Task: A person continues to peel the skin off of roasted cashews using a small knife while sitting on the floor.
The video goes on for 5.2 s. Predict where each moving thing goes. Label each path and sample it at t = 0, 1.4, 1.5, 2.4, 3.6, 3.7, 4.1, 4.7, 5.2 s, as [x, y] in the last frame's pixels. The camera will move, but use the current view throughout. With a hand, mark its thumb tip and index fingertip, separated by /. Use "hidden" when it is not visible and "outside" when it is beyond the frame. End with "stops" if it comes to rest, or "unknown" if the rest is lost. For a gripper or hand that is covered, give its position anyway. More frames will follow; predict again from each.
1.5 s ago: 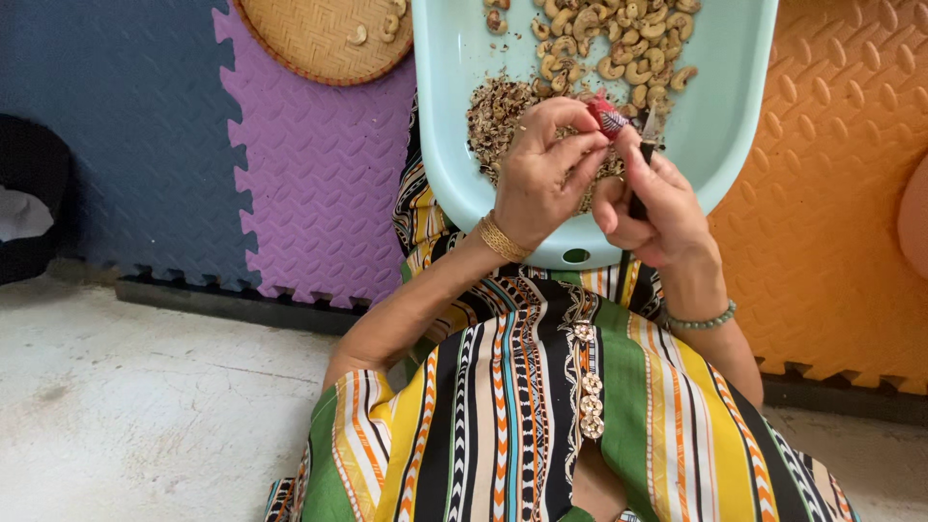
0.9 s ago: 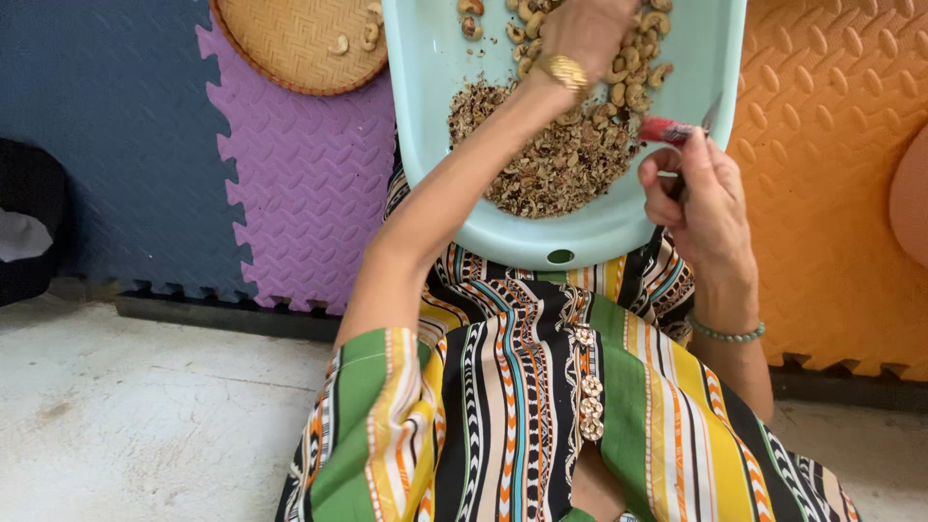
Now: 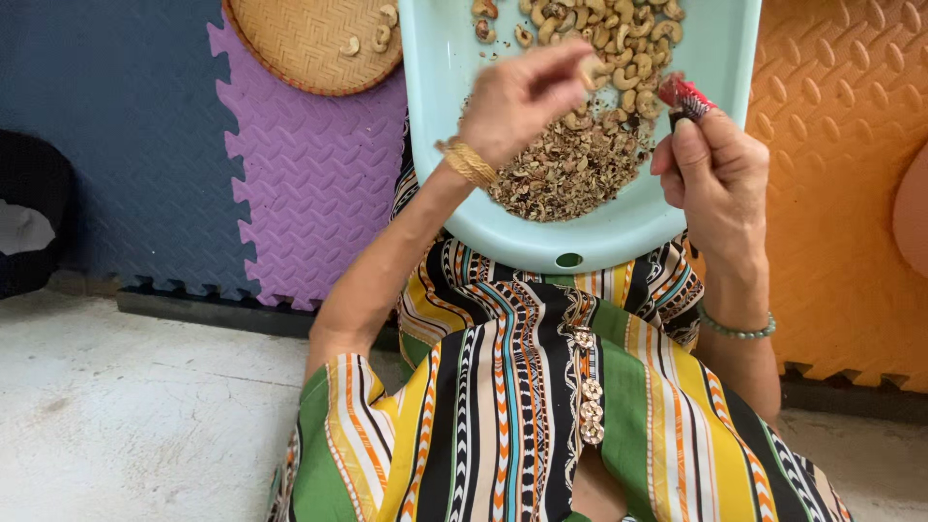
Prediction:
small black-handled knife: [677, 122] [637, 126] [653, 123] [643, 155] [628, 175] [628, 175] [627, 167] [622, 167] [631, 168]
roasted cashew: [592, 71] hidden hidden [609, 133] [612, 143] [612, 144] [606, 142] stops
left hand: [585, 92]/[592, 48] [558, 72]/[562, 68] [564, 66]/[567, 65] [604, 148]/[618, 111] [598, 173]/[618, 118] [598, 175]/[617, 119] stops
right hand: [680, 124]/[693, 167] [644, 132]/[623, 117] [658, 125]/[642, 103] [638, 155]/[618, 189] [641, 194]/[627, 175] [643, 192]/[628, 174] [637, 175]/[626, 140] [634, 175]/[622, 150] [630, 180]/[624, 208]

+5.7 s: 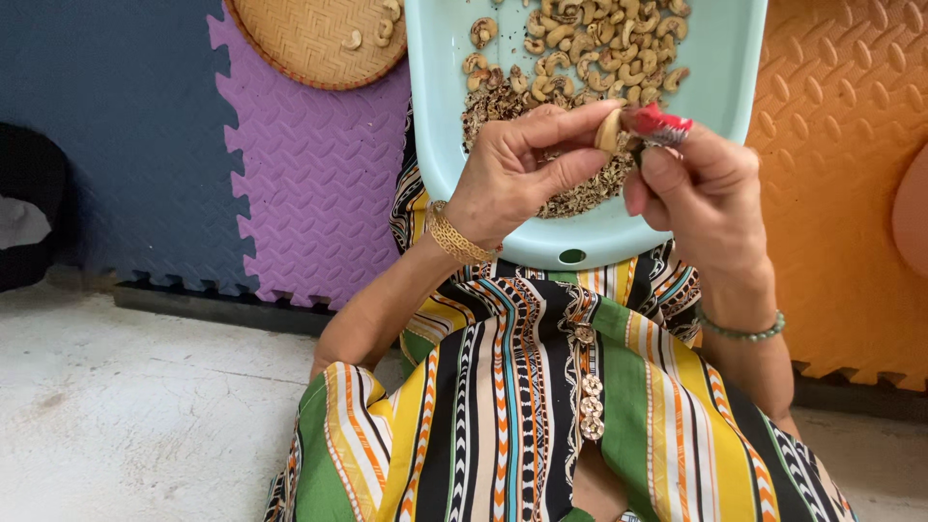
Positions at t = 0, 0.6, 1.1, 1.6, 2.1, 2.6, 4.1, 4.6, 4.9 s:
small black-handled knife: [639, 151] [627, 155] [622, 145] [619, 146] [622, 143] [630, 120] [616, 138] [640, 150] [626, 158]
roasted cashew: [609, 130] [605, 125] [599, 124] [596, 119] [598, 116] [595, 108] [593, 116] [606, 114] [607, 112]
left hand: [602, 161]/[612, 104] [608, 161]/[615, 98] [603, 160]/[604, 100] [605, 155]/[608, 94] [608, 151]/[607, 91] [597, 143]/[605, 84] [573, 125]/[592, 89] [580, 126]/[605, 86] [581, 129]/[596, 90]
right hand: [648, 154]/[632, 121] [632, 165]/[620, 178] [631, 156]/[620, 120] [626, 157]/[619, 195] [631, 153]/[620, 186] [637, 129]/[627, 84] [625, 155]/[617, 188] [647, 155]/[633, 111] [640, 169]/[623, 139]

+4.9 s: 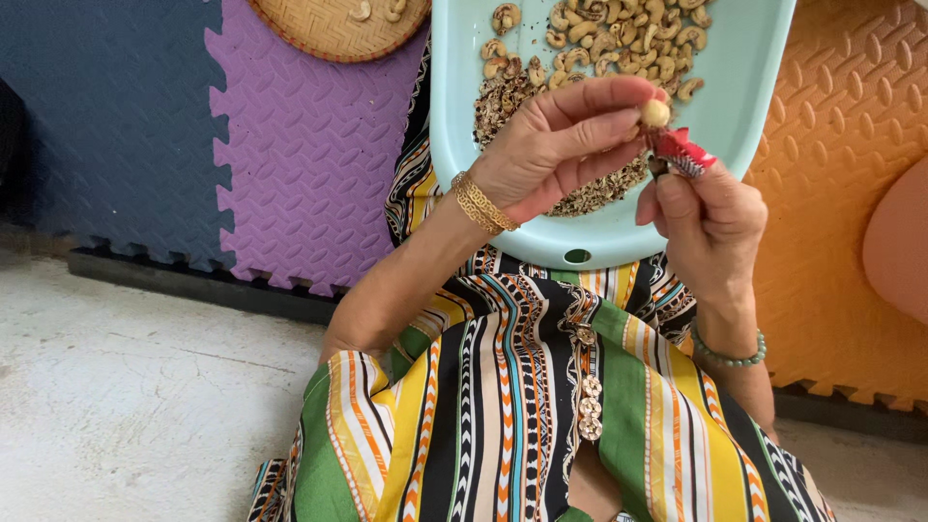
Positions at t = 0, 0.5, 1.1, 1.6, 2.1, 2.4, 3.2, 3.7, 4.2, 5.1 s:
small black-handled knife: [657, 164] [666, 162] [662, 165] [667, 159] [671, 156] [663, 156] [652, 156] [677, 153] [661, 160] [658, 150]
left hand: [624, 129]/[646, 90] [621, 137]/[640, 102] [623, 126]/[643, 92] [629, 136]/[660, 99] [641, 148]/[656, 86] [640, 155]/[653, 85] [637, 153]/[652, 96] [640, 150]/[658, 94] [626, 148]/[651, 94] [628, 144]/[643, 89]
right hand: [669, 176]/[656, 144] [680, 165]/[662, 134] [673, 172]/[660, 207] [681, 166]/[664, 135] [684, 170]/[666, 203] [674, 168]/[660, 145] [664, 154]/[650, 131] [685, 154]/[662, 129] [669, 173]/[662, 132] [667, 154]/[659, 124]

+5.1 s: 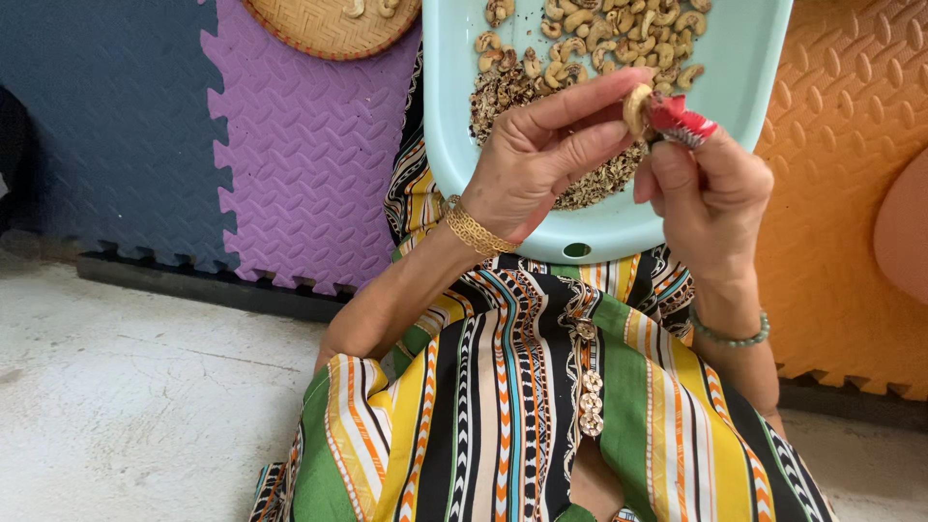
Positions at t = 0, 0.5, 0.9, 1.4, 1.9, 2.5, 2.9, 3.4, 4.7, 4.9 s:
small black-handled knife: [652, 141] [647, 147] [649, 137] [696, 148] [648, 163] [651, 166] [655, 155] [676, 147] [707, 136] [717, 119]
roasted cashew: [635, 109] [632, 107] [633, 104] [629, 111] [632, 125] [637, 134] [635, 133] [647, 124] hidden hidden
left hand: [620, 136]/[634, 78] [609, 131]/[627, 79] [613, 130]/[628, 75] [609, 126]/[637, 76] [615, 132]/[645, 89] [618, 141]/[653, 96] [617, 141]/[646, 93] [628, 136]/[654, 76] unknown
right hand: [662, 145]/[653, 114] [659, 157]/[646, 193] [659, 143]/[652, 106] [711, 141]/[685, 134] [661, 170]/[647, 195] [664, 177]/[658, 135] [660, 168]/[653, 129] [680, 154]/[664, 116] [720, 118]/[704, 80] [724, 114]/[703, 83]

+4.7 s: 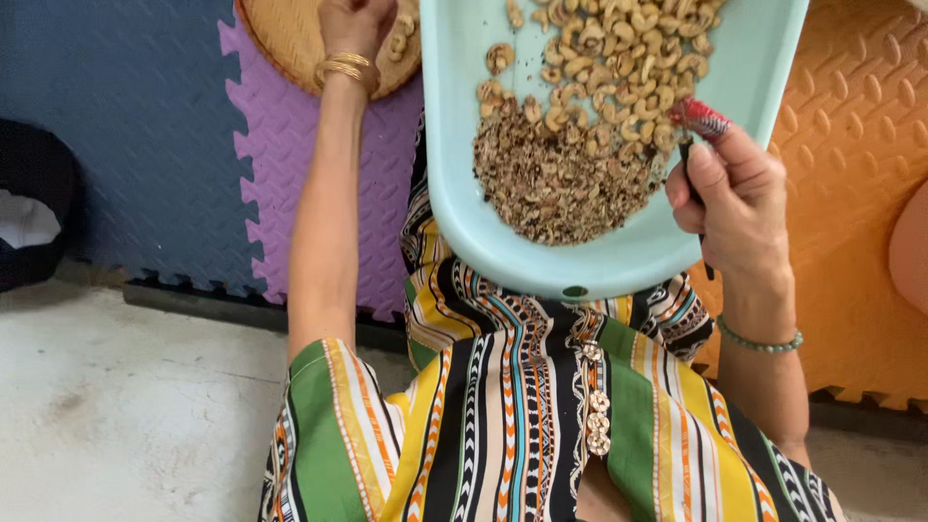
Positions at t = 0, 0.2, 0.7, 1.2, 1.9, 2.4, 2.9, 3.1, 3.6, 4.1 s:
small black-handled knife: [687, 162] [699, 145] [688, 150] [703, 95] [683, 75] [678, 76] [672, 101] [675, 110] [677, 121] [674, 123]
roasted cashew: hidden hidden outside [690, 11] [674, 21] [669, 11] [669, 51] [672, 65] [665, 98] [648, 108]
right hand: [698, 147]/[683, 110] [704, 141]/[685, 111] [697, 132]/[677, 113] [720, 95]/[714, 95] [700, 75]/[680, 61] [689, 87]/[670, 84] [683, 112]/[681, 71] [685, 120]/[671, 94] [684, 129]/[682, 92] [678, 126]/[679, 87]

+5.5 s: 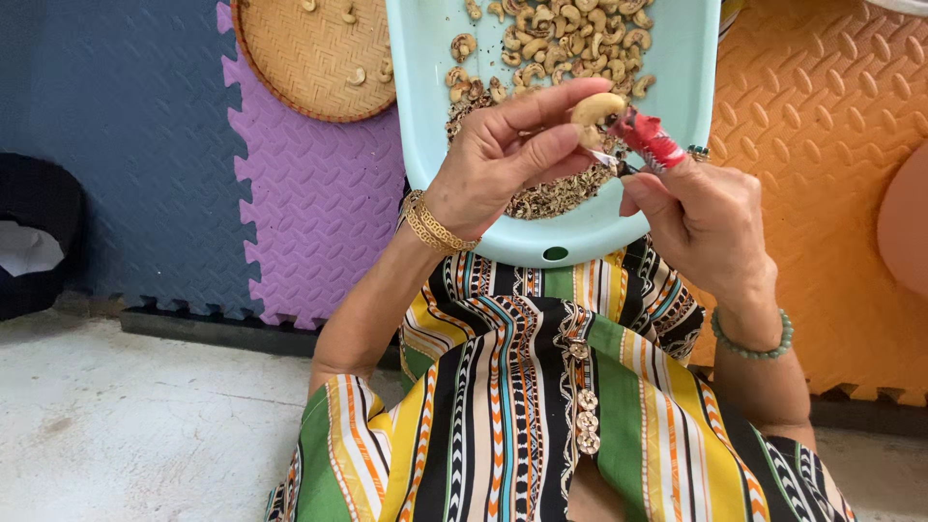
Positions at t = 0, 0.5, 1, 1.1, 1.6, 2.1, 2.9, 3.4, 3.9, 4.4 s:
small black-handled knife: [621, 167] [617, 158] [613, 153] [612, 152] [605, 142] [618, 151] [638, 146] [653, 143] [635, 152] [632, 169]
roasted cashew: [594, 113] [595, 119] [591, 121] [590, 120] [584, 125] [591, 122] [581, 120] [595, 116] [606, 142] [585, 132]
left hand: [578, 138]/[600, 86] [585, 149]/[611, 88] [581, 149]/[607, 97] [583, 149]/[607, 95] [577, 147]/[597, 101] [574, 149]/[596, 94] [577, 141]/[595, 100] [570, 142]/[595, 92] [586, 149]/[615, 117] [574, 143]/[606, 112]
right hand: [635, 178]/[628, 180] [629, 171]/[629, 118] [628, 167]/[617, 127] [629, 164]/[613, 136] [642, 147]/[607, 121] [632, 160]/[630, 193] [650, 160]/[608, 117] [661, 140]/[649, 125] [646, 144]/[630, 142] [641, 175]/[629, 140]

